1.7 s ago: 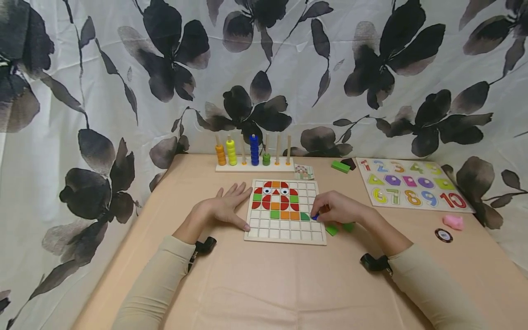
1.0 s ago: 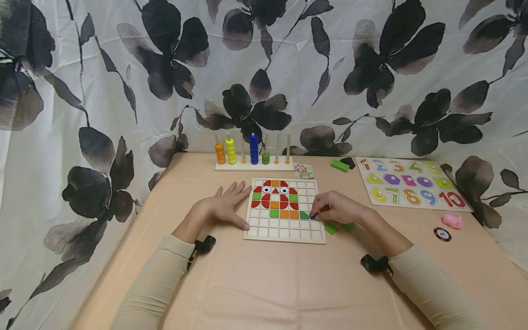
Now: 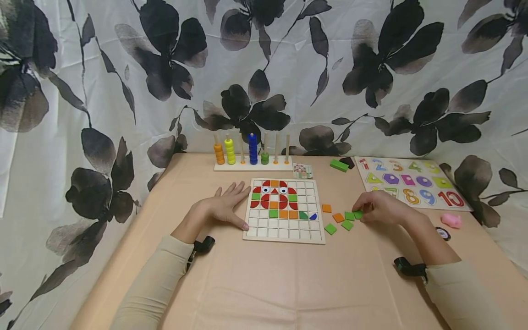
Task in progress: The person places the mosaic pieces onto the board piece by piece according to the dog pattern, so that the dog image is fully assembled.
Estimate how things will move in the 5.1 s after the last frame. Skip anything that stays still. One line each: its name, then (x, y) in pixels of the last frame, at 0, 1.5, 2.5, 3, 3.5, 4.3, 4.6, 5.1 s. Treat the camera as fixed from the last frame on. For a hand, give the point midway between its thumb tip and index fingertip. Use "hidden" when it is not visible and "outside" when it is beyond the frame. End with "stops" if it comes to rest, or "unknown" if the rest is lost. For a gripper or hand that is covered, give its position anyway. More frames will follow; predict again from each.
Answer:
green square mosaic tile: (358, 214) (273, 223) stops
orange square mosaic tile: (327, 208) (327, 208) (326, 209) (311, 197) (283, 220) stops
right hand: (357, 217) (272, 227) (323, 209) (310, 198) (281, 222) (279, 224) (300, 209) (336, 217)

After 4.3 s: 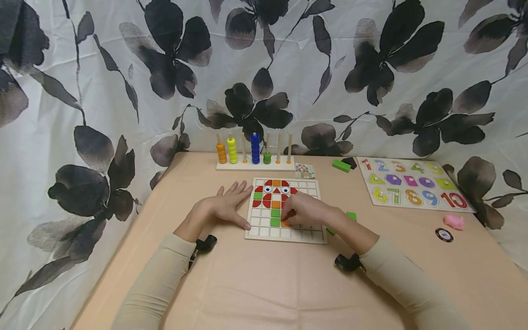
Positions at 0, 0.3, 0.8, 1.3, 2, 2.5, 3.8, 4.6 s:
orange square mosaic tile: (341, 217) (341, 217) (340, 218) (335, 211) (297, 219) stops
green square mosaic tile: (351, 215) (351, 215) (351, 215) (351, 215) hidden hidden (352, 215) (307, 223)
right hand: (282, 223) (303, 208) (339, 216) (334, 211) (294, 219) (291, 225) (352, 218) (308, 226)

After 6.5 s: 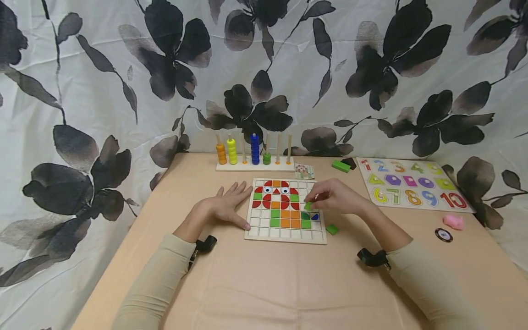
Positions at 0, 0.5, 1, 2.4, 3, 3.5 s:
green square mosaic tile: (309, 205) (275, 229) stops
green square mosaic tile: (332, 229) hidden hidden (334, 229) (308, 232) (306, 234)
right hand: (307, 206) (270, 229) (268, 233) (331, 232) (305, 233) (302, 235)

